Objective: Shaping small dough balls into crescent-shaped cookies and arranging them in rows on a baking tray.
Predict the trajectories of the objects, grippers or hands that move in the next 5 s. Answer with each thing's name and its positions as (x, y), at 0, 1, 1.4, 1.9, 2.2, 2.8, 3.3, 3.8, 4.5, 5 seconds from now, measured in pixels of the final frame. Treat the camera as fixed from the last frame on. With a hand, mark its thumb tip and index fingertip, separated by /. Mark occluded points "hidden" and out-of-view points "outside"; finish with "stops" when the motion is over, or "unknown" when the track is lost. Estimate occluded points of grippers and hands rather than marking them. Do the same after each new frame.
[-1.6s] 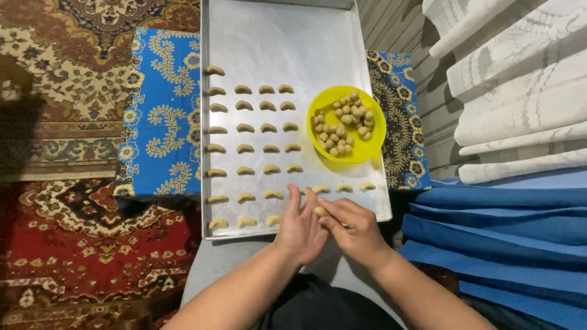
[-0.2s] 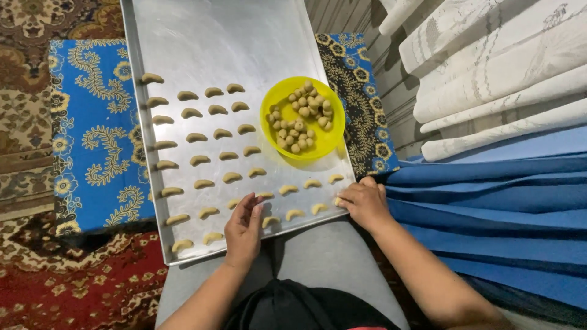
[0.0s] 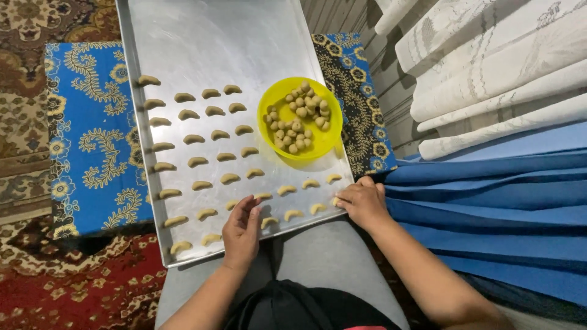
handful of dough balls: (293, 141) (293, 141) (293, 141) (293, 141) (293, 141) (293, 141) (293, 141) (293, 141) (285, 130) (309, 133)
left hand: (255, 210)/(253, 196) (252, 209)/(251, 197) (251, 209)/(250, 197) (251, 209)/(251, 197) (250, 208)/(249, 196) (229, 205)/(228, 195) (239, 207)/(238, 196) stops
right hand: (337, 205)/(338, 197) (339, 204)/(339, 196) (339, 205)/(341, 193) (335, 204)/(339, 196) (341, 194)/(341, 187) (321, 182)/(328, 165) (313, 156)/(313, 150) (272, 129)/(304, 110) (276, 141)/(283, 127) (302, 140)/(298, 131)

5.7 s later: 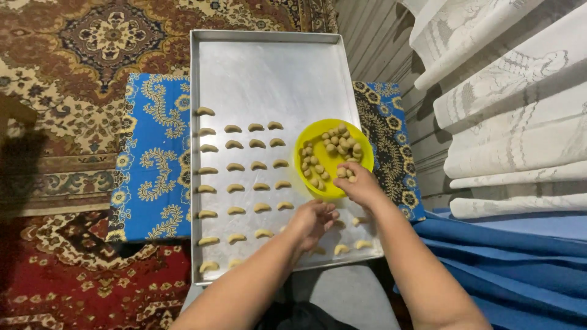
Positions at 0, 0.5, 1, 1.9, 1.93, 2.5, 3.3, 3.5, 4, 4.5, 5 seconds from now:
handful of dough balls: (346, 173) (343, 187) (318, 184) stops
left hand: (327, 204)/(323, 201) (295, 165)/(294, 159) (268, 191)/(276, 185) (290, 267)/(292, 203) (283, 243)/(295, 208) (268, 262)/(286, 224) (284, 222)/(306, 205) (272, 310)/(280, 232) (286, 224)/(331, 220) (269, 315)/(288, 232) (269, 230)/(324, 215)
right hand: (335, 180)/(340, 168) (335, 200)/(332, 185) (326, 187)/(337, 173) (280, 307)/(282, 231) (279, 307)/(283, 230) (271, 281)/(289, 215) (283, 263)/(301, 213) (283, 274)/(301, 207) (293, 258)/(318, 198) (288, 276)/(314, 208) (284, 261)/(318, 202)

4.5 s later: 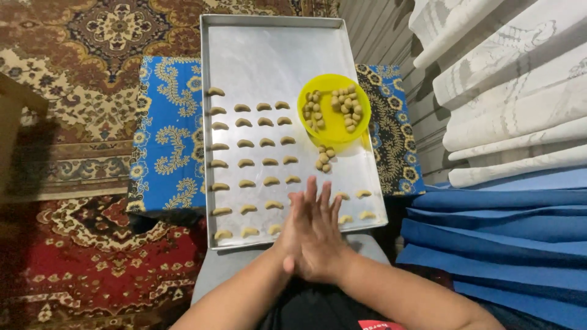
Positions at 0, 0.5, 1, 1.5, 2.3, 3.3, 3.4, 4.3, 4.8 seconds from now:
small piece of cookie dough: hidden hidden hidden hidden hidden (312, 214) (315, 215) (314, 177) (314, 178)
left hand: (285, 266)/(300, 193) (281, 195)/(331, 183) (284, 194)/(322, 166) (281, 196)/(320, 182) (275, 182)/(334, 183) (307, 200)/(298, 182) (308, 204)/(299, 187) (274, 189)/(273, 185) (285, 188)/(283, 184)
right hand: (300, 234)/(323, 175) (296, 224)/(325, 172) (288, 241)/(313, 176) (297, 243)/(314, 182) (295, 231)/(322, 172) (311, 225)/(305, 222) (318, 228)/(315, 231) (316, 185)/(318, 176) (325, 176)/(332, 169)

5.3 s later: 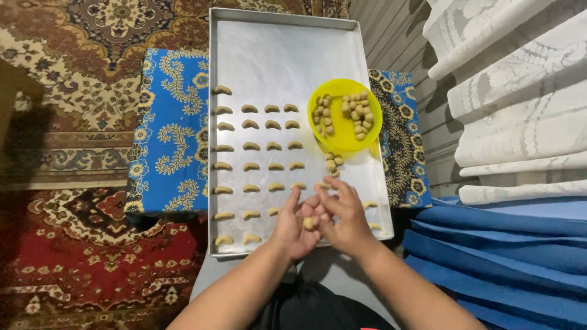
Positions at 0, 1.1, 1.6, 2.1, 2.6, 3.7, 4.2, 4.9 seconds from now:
left hand: (297, 186)/(330, 191) (291, 268)/(315, 192) (290, 196)/(332, 189) (300, 197)/(329, 178) (286, 182)/(328, 186) (288, 199)/(332, 193) (284, 198)/(316, 186) (284, 185)/(335, 188)
right hand: (318, 216)/(315, 189) (304, 225)/(332, 181) (311, 210)/(335, 175) (304, 231)/(333, 183) (301, 226)/(329, 181) (308, 213)/(339, 172) (296, 273)/(311, 203) (291, 238)/(323, 176)

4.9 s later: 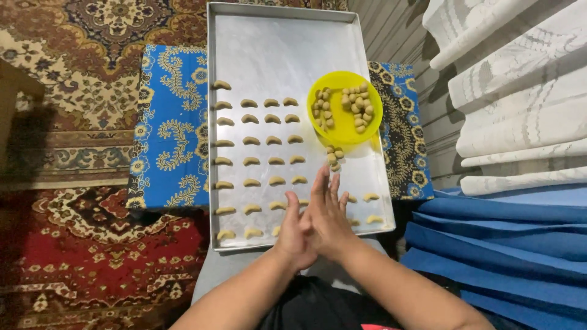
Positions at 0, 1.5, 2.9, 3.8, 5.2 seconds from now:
small piece of cookie dough: hidden hidden (343, 156) (319, 205) hidden
left hand: (284, 181)/(335, 183) (311, 197)/(302, 185) (304, 193)/(302, 185) (293, 182)/(313, 182) (294, 193)/(336, 180)
right hand: (292, 234)/(323, 171) (369, 178)/(371, 172) (343, 155)/(344, 153) (319, 204)/(312, 192) (299, 244)/(315, 192)

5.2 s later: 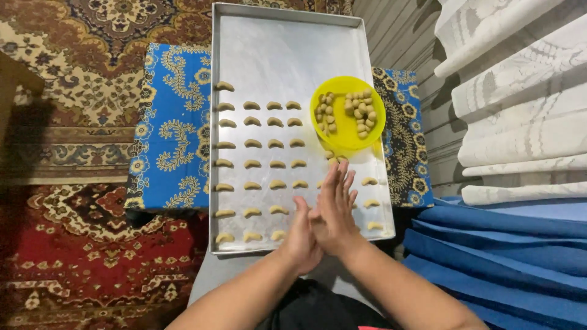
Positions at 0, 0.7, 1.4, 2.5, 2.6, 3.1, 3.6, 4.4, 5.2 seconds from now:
small piece of cookie dough: hidden hidden hidden hidden hidden hidden hidden (312, 223) (358, 193)
left hand: (295, 197)/(337, 185) (301, 219)/(329, 188) (298, 196)/(339, 184) (294, 196)/(334, 184) (289, 195)/(322, 191) (285, 197)/(331, 183) (288, 196)/(327, 176) (276, 194)/(309, 188) (284, 192)/(278, 181)
right hand: (298, 248)/(315, 196) (300, 257)/(319, 193) (303, 226)/(327, 183) (304, 233)/(329, 177) (290, 277)/(308, 206) (301, 219)/(333, 174) (307, 216)/(335, 172) (313, 227)/(311, 215) (356, 196)/(358, 187)

